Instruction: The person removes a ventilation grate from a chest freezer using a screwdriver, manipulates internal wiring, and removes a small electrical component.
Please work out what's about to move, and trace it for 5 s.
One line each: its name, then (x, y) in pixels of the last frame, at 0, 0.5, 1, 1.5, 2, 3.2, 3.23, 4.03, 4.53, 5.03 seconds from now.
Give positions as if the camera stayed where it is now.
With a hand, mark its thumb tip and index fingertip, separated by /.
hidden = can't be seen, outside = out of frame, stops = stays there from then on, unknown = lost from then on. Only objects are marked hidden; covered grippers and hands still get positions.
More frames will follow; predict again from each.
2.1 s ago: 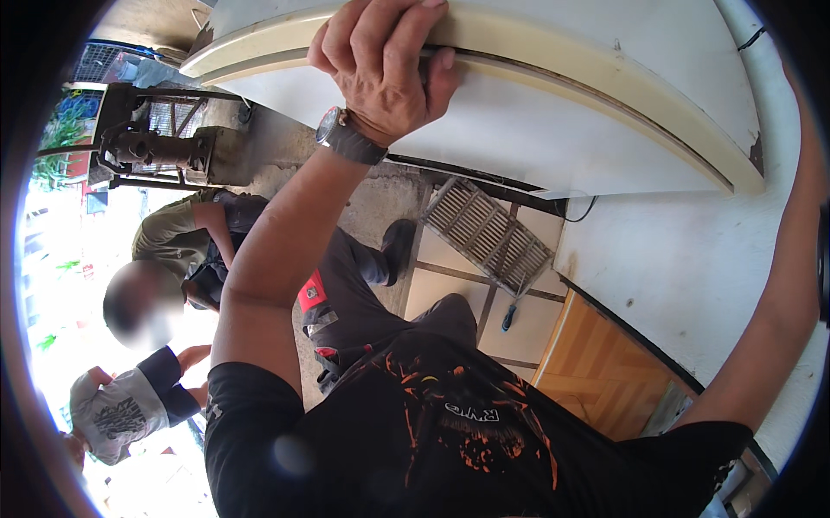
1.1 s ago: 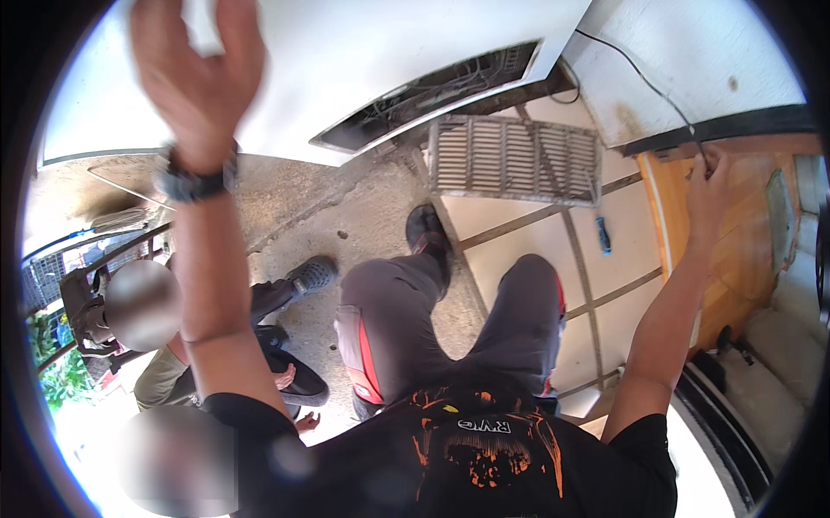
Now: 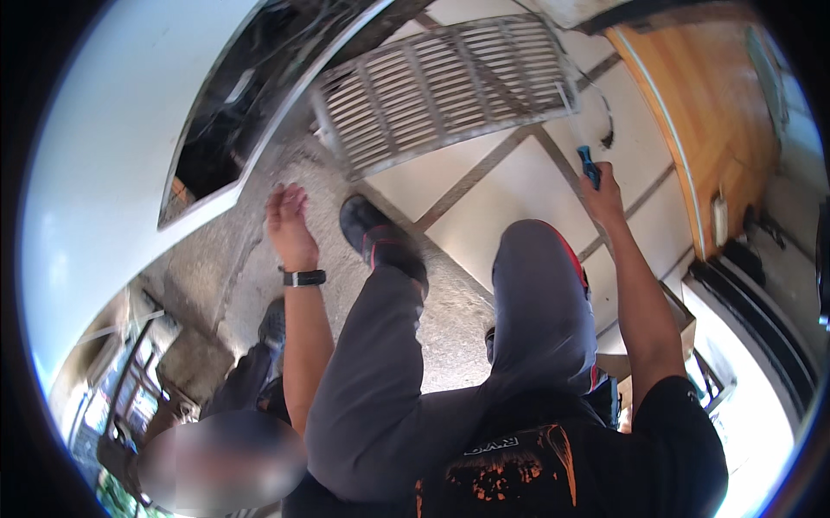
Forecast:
large blue and black screwdriver: hidden hidden hidden hidden hidden (361, 247) (353, 249) (342, 130) (291, 139) (269, 134)
small blue and black screwdriver: (587, 163) (566, 133) (578, 169) stops
dark blue-handled scissors: hidden hidden hidden hidden hidden (610, 164) (603, 157) (583, 153) stops
left hand: (289, 195)/(285, 185) (333, 310)/(311, 302) unknown
right hand: (585, 177)/(596, 167) (572, 161)/(595, 138) unknown

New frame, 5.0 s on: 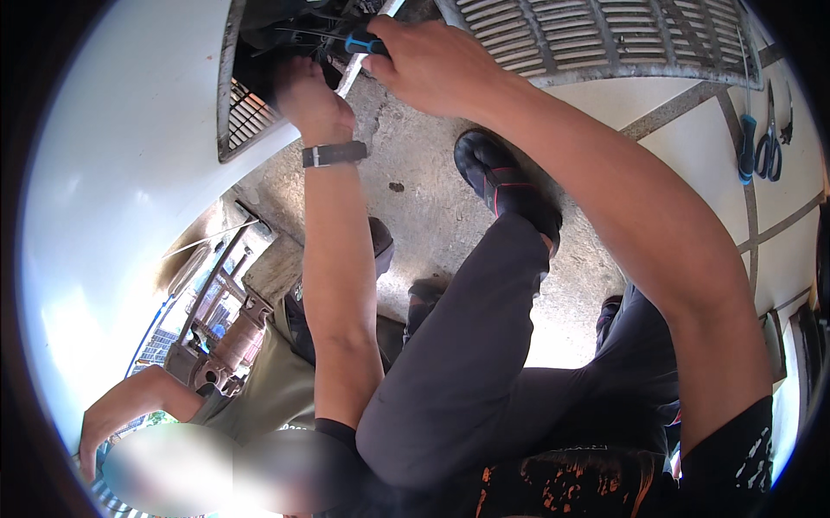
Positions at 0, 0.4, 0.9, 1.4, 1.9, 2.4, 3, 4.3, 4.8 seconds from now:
large blue and black screwdriver: (359, 44) (340, 33) (346, 22) (353, 10) outside (334, 10) (341, 7) (325, 18) (329, 5)
left hand: (300, 64)/(292, 53) (256, 72)/(265, 53) (253, 50)/(263, 32) (251, 43)/(262, 24) (264, 32)/(279, 15) (253, 48)/(262, 34) (257, 37)/(270, 26) (248, 42)/(259, 29) (258, 33)/(265, 25)
right hand: (373, 60)/(389, 39) (340, 41)/(366, 33) outside/(398, 11) outside/(371, 8) outside/(380, 3) (345, 5)/(382, 21) (353, 9)/(379, 0) (330, 20)/(364, 31) (339, 8)/(387, 18)

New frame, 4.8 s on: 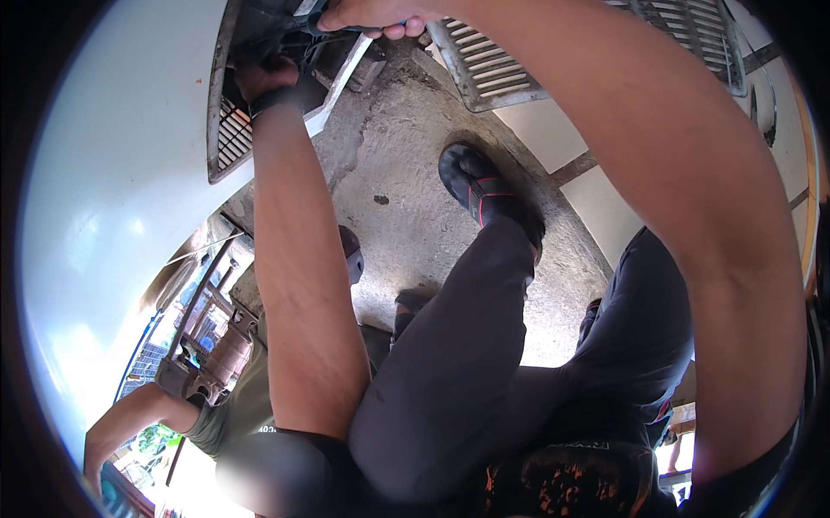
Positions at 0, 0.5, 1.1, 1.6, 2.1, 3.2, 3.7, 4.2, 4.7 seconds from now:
large blue and black screwdriver: (319, 21) (336, 19) (333, 1) (290, 29) (352, 17) (544, 152) (540, 154) (536, 155) (543, 159)
left hand: (246, 44)/(252, 37) (247, 46)/(267, 36) (248, 43)/(253, 29) (226, 71)/(238, 59) (242, 53)/(265, 42) (224, 65)/(228, 47) (232, 70)/(234, 55) (236, 91)/(226, 78) (356, 137)/(360, 113)
right hand: (329, 24)/(376, 34) (345, 18)/(387, 36) (343, 2)/outside (302, 32)/(328, 17) (371, 7)/outside (551, 169)/(550, 139) (544, 169)/(546, 141) (544, 169)/(546, 144) (550, 175)/(551, 149)

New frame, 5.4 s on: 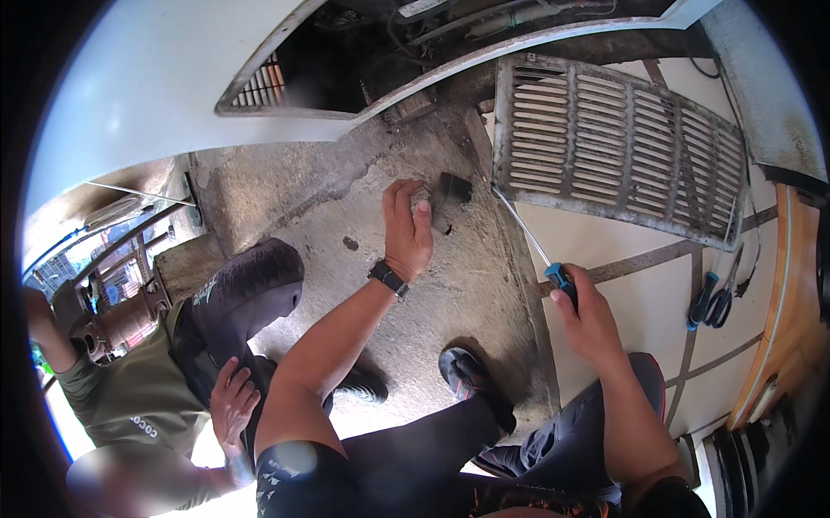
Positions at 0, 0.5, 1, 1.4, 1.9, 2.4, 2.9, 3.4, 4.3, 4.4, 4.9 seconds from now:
large blue and black screwdriver: (558, 275) (571, 275) (580, 282) (562, 297) stops
small electrical component: (420, 198) (425, 255) (483, 282) (456, 279) (462, 281) (479, 282) hidden hidden hidden hidden (450, 295)
left hand: (425, 201)/(419, 186) (436, 260)/(439, 243) (484, 274)/(488, 264) (474, 275)/(479, 264) (477, 274)/(484, 267) (483, 282)/(491, 274) (209, 355)/(196, 341) outside (211, 507)/(208, 509) (204, 505)/(201, 508) (453, 299)/(466, 289)
right hand: (558, 294)/(567, 270) (570, 299)/(586, 264) (575, 303)/(593, 270) (583, 366)/(614, 335) (594, 481)/(603, 476) (580, 477)/(586, 469) (726, 391)/(732, 377) unknown

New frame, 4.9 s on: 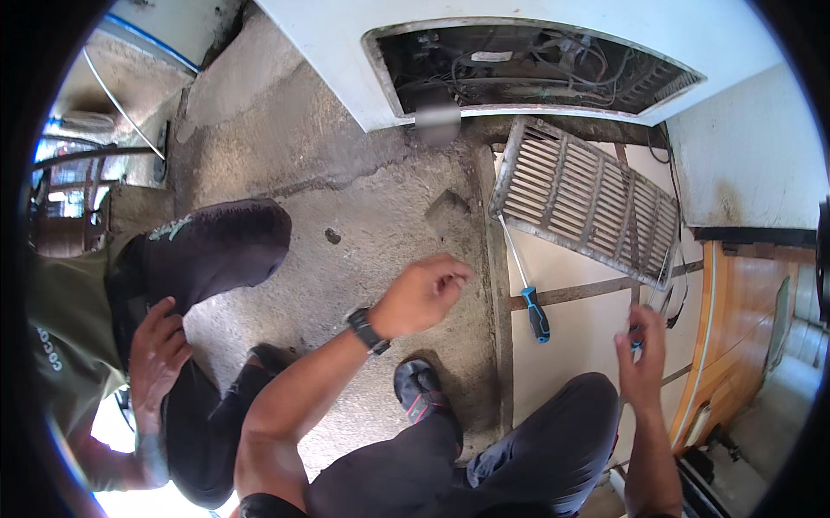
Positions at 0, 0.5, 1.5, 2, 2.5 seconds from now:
small electrical component: (453, 280) (463, 272) (608, 362) (615, 359) hidden
left hand: (456, 283)/(467, 277) (466, 274)/(474, 269) (613, 376)/(611, 367) (613, 366)/(611, 358) (635, 371)/(636, 351)
right hand: (622, 340)/(636, 309) (546, 450)/(548, 439) outside outside (575, 509)/(572, 482)

